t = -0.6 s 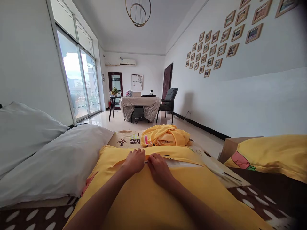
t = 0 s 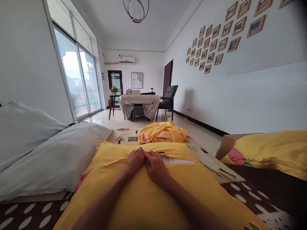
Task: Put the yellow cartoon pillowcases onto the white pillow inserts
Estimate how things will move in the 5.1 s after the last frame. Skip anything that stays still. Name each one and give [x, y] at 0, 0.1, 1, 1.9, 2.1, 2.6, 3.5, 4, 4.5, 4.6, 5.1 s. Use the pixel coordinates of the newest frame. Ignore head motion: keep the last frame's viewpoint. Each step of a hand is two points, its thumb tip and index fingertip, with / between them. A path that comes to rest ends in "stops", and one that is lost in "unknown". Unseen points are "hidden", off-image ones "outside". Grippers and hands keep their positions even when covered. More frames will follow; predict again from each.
pillow in yellow cartoon pillowcase: [144, 181] [144, 182] [137, 149] [141, 158] [143, 157] [140, 157] stops
left hand: [142, 151]/[143, 155] [145, 152]/[143, 158] [154, 158]/[142, 171] [147, 158]/[139, 165] [153, 154]/[151, 160] [167, 153]/[166, 160] [168, 155]/[162, 163] [166, 154]/[160, 161] stops
right hand: [146, 159]/[143, 161] [149, 159]/[147, 162] [169, 157]/[164, 158] [182, 151]/[180, 153] [184, 150]/[186, 156] [182, 155]/[183, 159] [171, 167]/[176, 173] [162, 166]/[162, 175] [162, 168]/[163, 175] [161, 170]/[162, 176] [159, 167]/[160, 176]

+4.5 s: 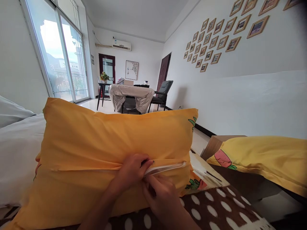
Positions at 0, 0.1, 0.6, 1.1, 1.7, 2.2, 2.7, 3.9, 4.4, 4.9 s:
right hand: [146, 181]/[146, 190] [144, 183]/[145, 190] [142, 178]/[142, 189] [157, 172]/[157, 178] [149, 176]/[146, 185] [151, 175]/[151, 184] [168, 163]/[170, 168] [148, 194]/[142, 182] [150, 183]/[151, 190] [144, 181]/[141, 187]

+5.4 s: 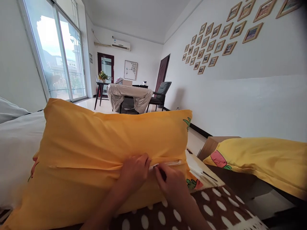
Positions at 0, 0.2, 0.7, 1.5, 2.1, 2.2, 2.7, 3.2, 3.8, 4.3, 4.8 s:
pillow in yellow cartoon pillowcase: [115, 164] [112, 164] [111, 165] [114, 161] [108, 159] [108, 159] [110, 161] [110, 161] [111, 161] [112, 162] [114, 161]
left hand: [147, 158]/[145, 167] [151, 161]/[145, 168] [156, 166]/[150, 172] [171, 165]/[173, 172] [166, 161]/[167, 167] [166, 161]/[167, 168] [170, 166]/[171, 172] [171, 166]/[172, 173] [172, 168]/[173, 176] [172, 165]/[170, 173] [172, 165]/[170, 174]
right hand: [156, 167]/[158, 176] [160, 165]/[162, 173] [174, 175]/[173, 180] [177, 178]/[174, 179] [173, 174]/[170, 173] [173, 175]/[170, 174] [178, 177]/[177, 181] [183, 169]/[182, 175] [184, 167]/[184, 174] [188, 165]/[190, 174] [182, 167]/[184, 169]

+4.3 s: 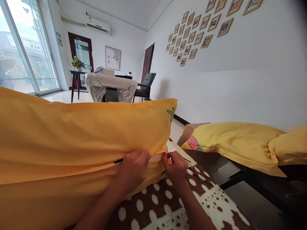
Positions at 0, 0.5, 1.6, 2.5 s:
left hand: [148, 155]/[146, 163] [148, 155]/[146, 164] [150, 160]/[150, 167] [150, 166]/[154, 171]
right hand: [165, 153]/[166, 160] [159, 155]/[161, 157] [162, 155]/[162, 159] [164, 157]/[161, 156]

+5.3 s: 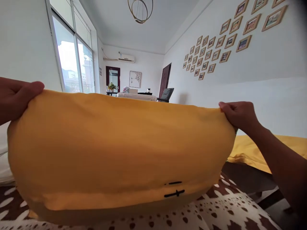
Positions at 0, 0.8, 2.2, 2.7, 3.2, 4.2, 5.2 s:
pillow in yellow cartoon pillowcase: [127, 163] [129, 172] [138, 172] [140, 174] [142, 168] [137, 166] [139, 166]
right hand: [220, 103]/[221, 113] [197, 144]/[187, 152] [200, 174]/[208, 185] [219, 187]/[220, 193] [169, 163]/[169, 151] [165, 138]/[164, 141] [162, 139]/[161, 140]

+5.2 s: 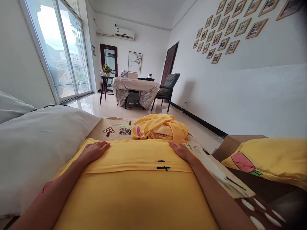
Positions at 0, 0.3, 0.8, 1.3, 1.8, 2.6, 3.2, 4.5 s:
pillow in yellow cartoon pillowcase: [137, 187] [137, 187] [137, 187] [137, 187] [137, 187] [141, 193] [141, 194] [138, 198]
left hand: [108, 144]/[108, 144] [101, 142]/[102, 147] [84, 151]/[88, 147] [131, 173]/[137, 166] [136, 188]/[143, 177] [136, 187]/[142, 185] [100, 164]/[92, 178] [84, 203]/[93, 176]
right hand: [170, 143]/[168, 144] [177, 144]/[175, 145] [184, 148]/[181, 146] [143, 169]/[138, 158] [148, 186]/[142, 177] [150, 178]/[149, 178] [181, 163]/[185, 171] [191, 186]/[187, 168]

